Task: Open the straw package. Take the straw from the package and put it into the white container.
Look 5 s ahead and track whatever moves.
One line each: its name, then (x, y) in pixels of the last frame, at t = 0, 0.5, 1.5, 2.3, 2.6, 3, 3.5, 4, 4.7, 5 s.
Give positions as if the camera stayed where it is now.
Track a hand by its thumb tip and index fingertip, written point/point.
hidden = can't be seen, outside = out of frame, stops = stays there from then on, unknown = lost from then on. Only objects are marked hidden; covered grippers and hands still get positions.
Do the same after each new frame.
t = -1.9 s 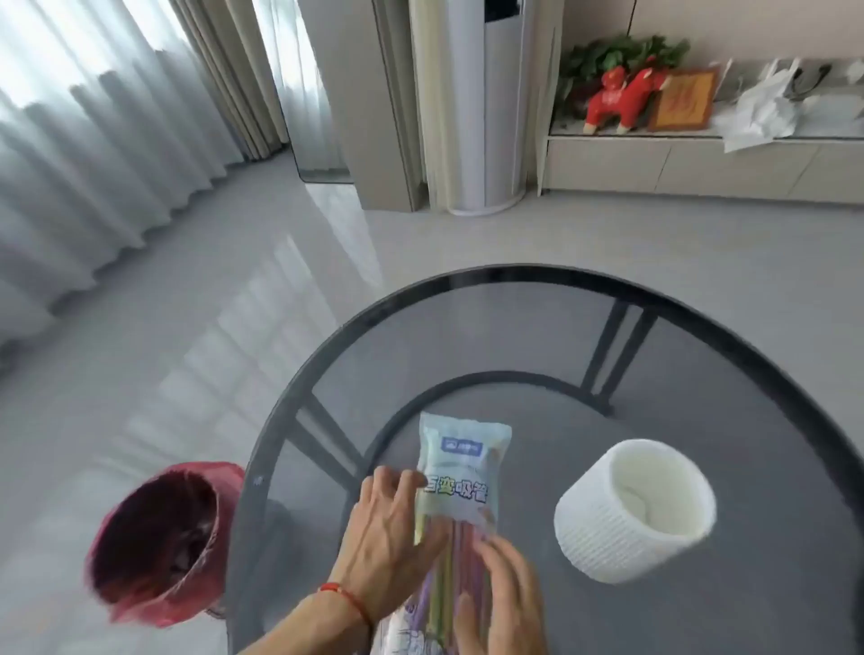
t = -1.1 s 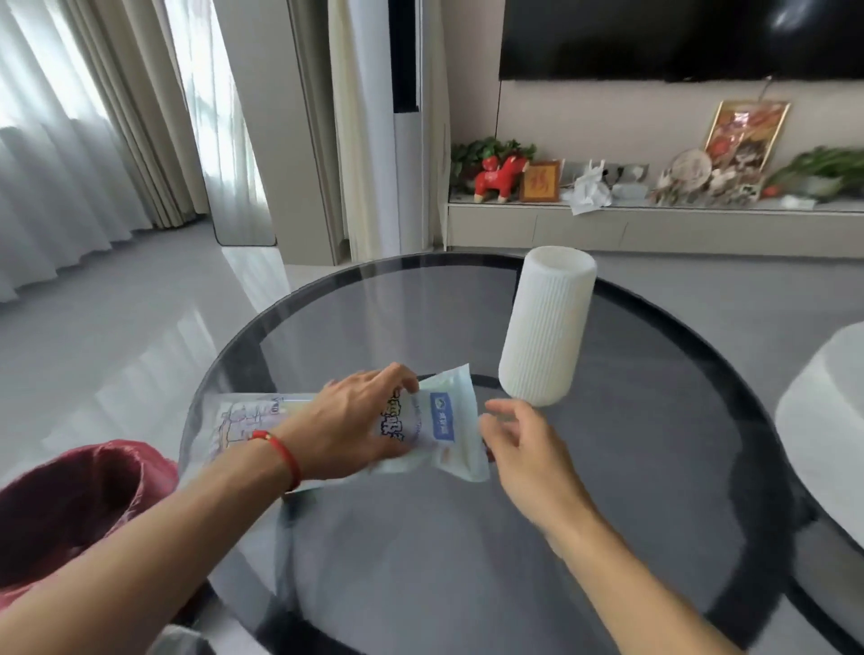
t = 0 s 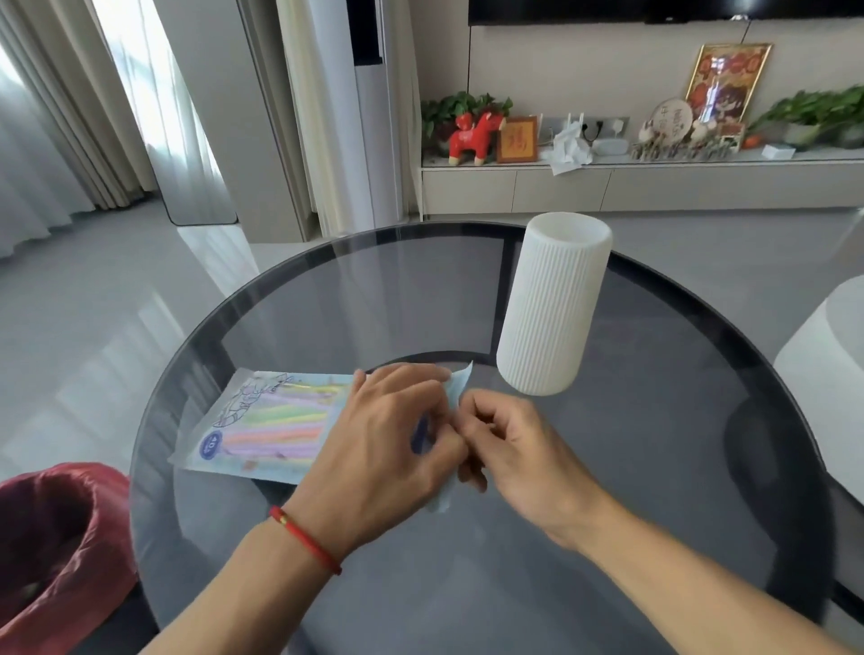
plastic straw package: (324, 427) (314, 423) (312, 420) (274, 421) (287, 427) (279, 428) (262, 444) (268, 451) (292, 450) (289, 448)
bunch of yellow, blue and red straws: hidden hidden hidden (459, 395) (469, 396) (528, 381) (661, 336) (607, 305) (840, 185) (702, 84)
left hand: (454, 431)/(435, 439) (419, 408)/(406, 424) (420, 471)/(412, 377) (392, 438)/(391, 381) (410, 439)/(408, 389) (402, 428)/(408, 384) (386, 448)/(392, 391) (396, 455)/(401, 399) (419, 457)/(425, 395) (418, 457)/(423, 398)
right hand: (450, 411)/(465, 452) (463, 443)/(495, 472) (431, 435)/(420, 421) (508, 389)/(509, 384) (461, 387)/(461, 385) (500, 361)/(493, 367) (572, 339)/(572, 354) (558, 365)/(570, 379) (638, 217)/(621, 236) (590, 170)/(592, 199)

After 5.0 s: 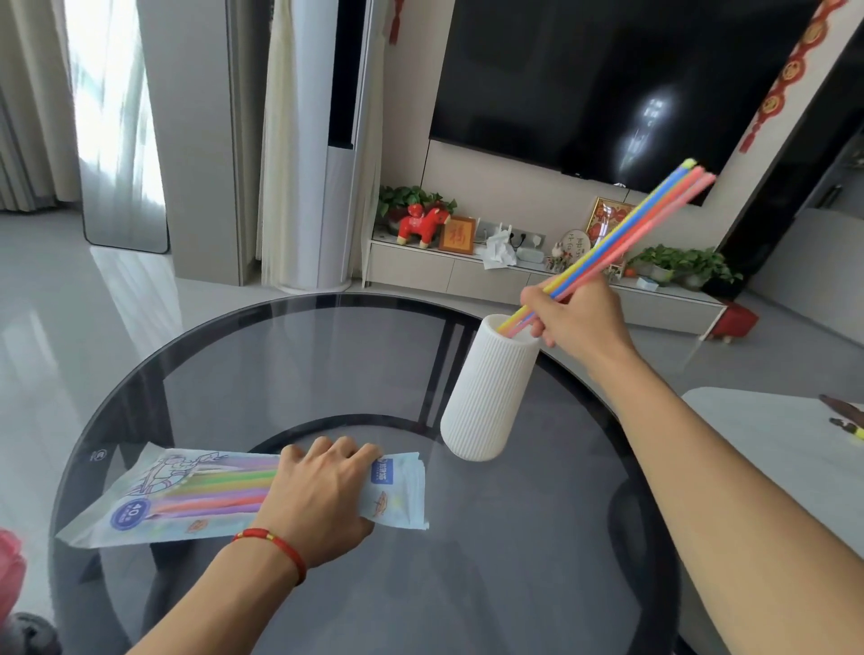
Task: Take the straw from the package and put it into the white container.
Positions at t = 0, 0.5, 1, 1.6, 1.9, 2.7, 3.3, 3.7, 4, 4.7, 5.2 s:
plastic straw package: (248, 493) (249, 492) (260, 463) (259, 467) (260, 475) (251, 487) (236, 500) (233, 508) (240, 503) (239, 507) (232, 502)
bunch of yellow, blue and red straws: (601, 254) (524, 324) (529, 325) (529, 325) (529, 325) (529, 325) (529, 325) (529, 325) (529, 325) (529, 325) hidden
bunch of yellow, green, purple and blue straws: hidden hidden hidden (423, 491) (426, 480) (430, 475) (469, 470) (577, 405) (516, 399) (660, 334) (531, 326)
left hand: (371, 508)/(380, 453) (372, 506)/(381, 451) (360, 502)/(387, 423) (335, 525)/(382, 438) (340, 522)/(379, 430) (427, 490)/(419, 443) (407, 488)/(388, 495) (399, 513)/(395, 503) (402, 510)/(397, 506) (409, 485)/(410, 476) (406, 479)/(407, 468)
right hand: (530, 291)/(530, 311) (547, 264)/(538, 279) (463, 460)/(442, 478) (441, 477)/(428, 482) (451, 461)/(442, 463) (492, 464)/(492, 459) (473, 443)/(445, 451) (536, 393)/(529, 420) (483, 424)/(500, 453) (618, 311)/(592, 328) (546, 259)/(546, 295)

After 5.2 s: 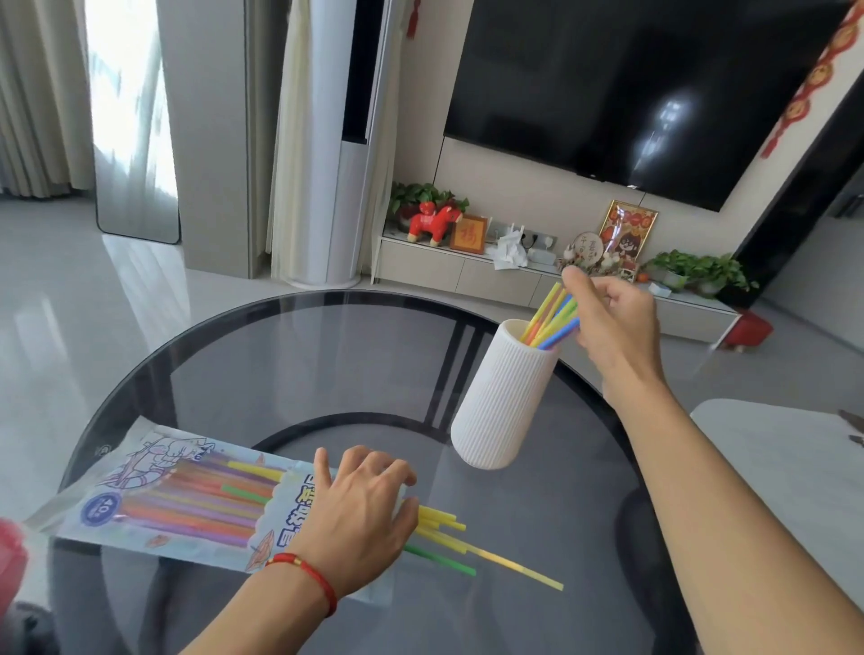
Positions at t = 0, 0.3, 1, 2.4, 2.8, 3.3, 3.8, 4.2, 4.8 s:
plastic straw package: (236, 506) (236, 508) (239, 508) (204, 527) (201, 529) (204, 527) (205, 522) (212, 522) (217, 525)
bunch of yellow, orange and green straws: hidden hidden (435, 525) (430, 478) (483, 482) (595, 461) (555, 430) (541, 428) (517, 416)
left hand: (415, 490)/(416, 477) (415, 513)/(408, 471) (400, 598)/(412, 470) (402, 493)/(380, 490) (409, 508)/(381, 497) (407, 527)/(397, 514) (403, 530)/(407, 503) (426, 524)/(431, 520) (415, 528)/(421, 524)
right hand: (571, 265)/(567, 302) (634, 280)/(611, 289) (488, 531)/(498, 535) (542, 450)/(505, 462) (458, 478)/(461, 478) (538, 457)/(532, 473) (504, 450)/(506, 478) (473, 450)/(477, 472) (479, 449)/(504, 484)

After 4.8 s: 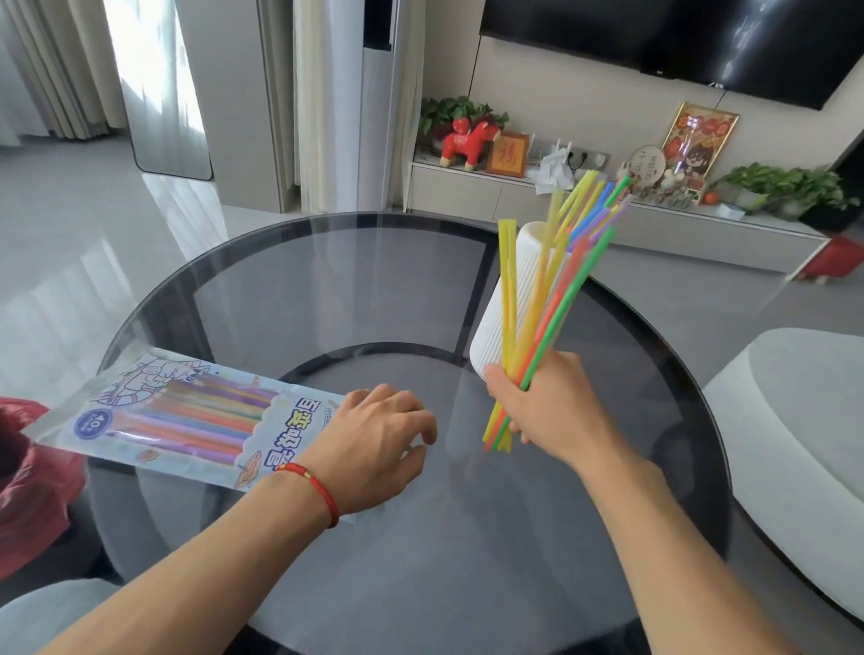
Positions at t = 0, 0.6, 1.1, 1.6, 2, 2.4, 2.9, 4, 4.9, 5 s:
plastic straw package: (229, 425) (230, 426) (231, 426) (233, 433) (234, 429) (232, 428) (237, 430) (240, 410) (226, 422) (223, 422)
bunch of yellow, orange and green straws: (540, 331) (558, 349) (562, 349) (724, 294) (699, 155) (574, 230) stops
left hand: (426, 438)/(433, 436) (435, 446)/(441, 434) (436, 445)/(442, 431) (434, 411)/(450, 401) (429, 403)/(443, 393) (417, 397)/(428, 378) (383, 529)/(413, 388) (342, 451)/(400, 366) (428, 422)/(410, 405) (418, 410)/(398, 409)
right hand: (494, 363)/(522, 399) (492, 381)/(498, 405) (511, 374)/(522, 401) (639, 264)/(619, 275) (608, 185)/(594, 197) (614, 117)/(618, 140) (517, 356)/(511, 377) (456, 409)/(450, 403) (502, 399)/(492, 396) (521, 369)/(491, 385)

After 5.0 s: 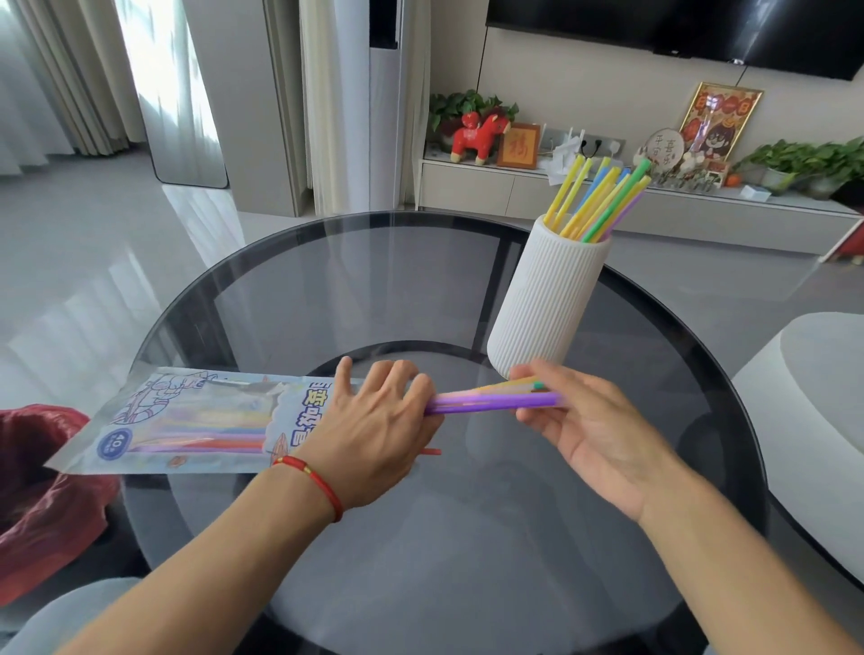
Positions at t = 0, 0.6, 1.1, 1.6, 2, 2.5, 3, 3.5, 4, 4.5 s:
plastic straw package: (246, 424) (238, 425) (251, 427) (260, 434) (262, 431) (264, 429) (263, 427) (265, 429) (266, 431) (274, 382)
bunch of purple, teal and orange straws: (459, 402) (539, 389) (641, 272) (586, 337) (717, 295) (802, 90) (580, 213) (602, 222) stops
left hand: (436, 407)/(416, 407) (434, 415)/(414, 412) (430, 459)/(434, 413) (457, 439)/(447, 393) (456, 404)/(454, 373) (452, 408)/(445, 356) (453, 407)/(440, 342) (445, 428)/(452, 382) (393, 504)/(440, 386) (375, 429)/(440, 360)
right hand: (539, 363)/(509, 380) (501, 364)/(495, 384) (578, 294)/(567, 339) (523, 374)/(518, 407) (591, 304)/(574, 333) (637, 156)/(623, 173) (591, 137)/(601, 158) (607, 160)/(609, 108) (521, 393)/(515, 362) (470, 408)/(450, 424)

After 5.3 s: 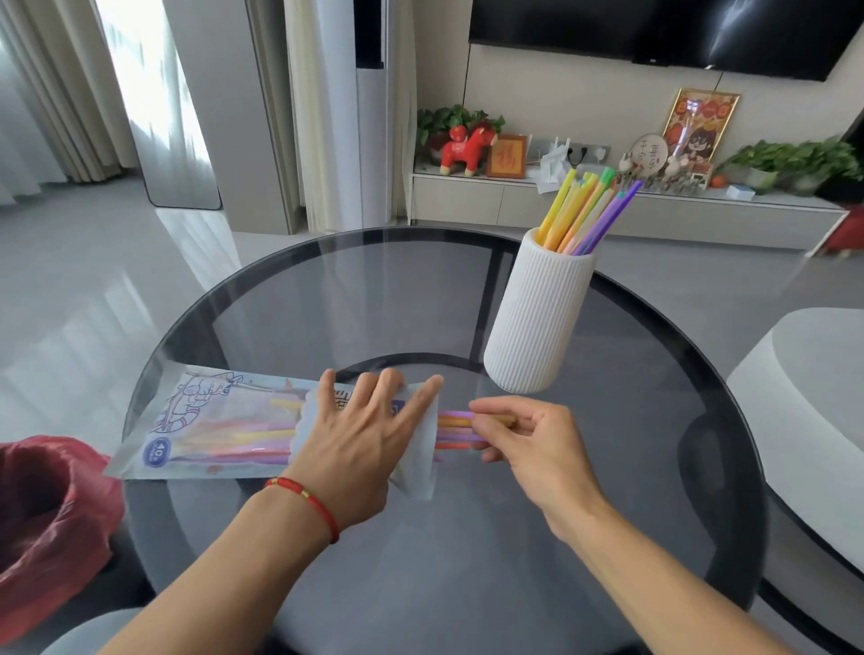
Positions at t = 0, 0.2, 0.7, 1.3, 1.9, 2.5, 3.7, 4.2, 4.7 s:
plastic straw package: (277, 429) (272, 434) (255, 436) (247, 439) (242, 447) (256, 443) stops
bunch of purple, yellow, pink and blue straws: (452, 427) (453, 425) (448, 414) (510, 403) (649, 343) (566, 327) (584, 349) (589, 330) (746, 177)
left hand: (372, 464)/(435, 371) (387, 492)/(435, 376) (438, 436)/(425, 412) (424, 422)/(408, 415) (441, 455)/(428, 428) (448, 454)/(461, 428) (451, 453)/(447, 418) stops
right hand: (476, 421)/(471, 407) (478, 421)/(476, 408) (513, 404)/(509, 398) (506, 392)/(509, 396) (587, 329)/(572, 364) (517, 337)/(533, 371) (532, 365)/(527, 393) (531, 356)/(529, 380) (639, 182)/(622, 204)

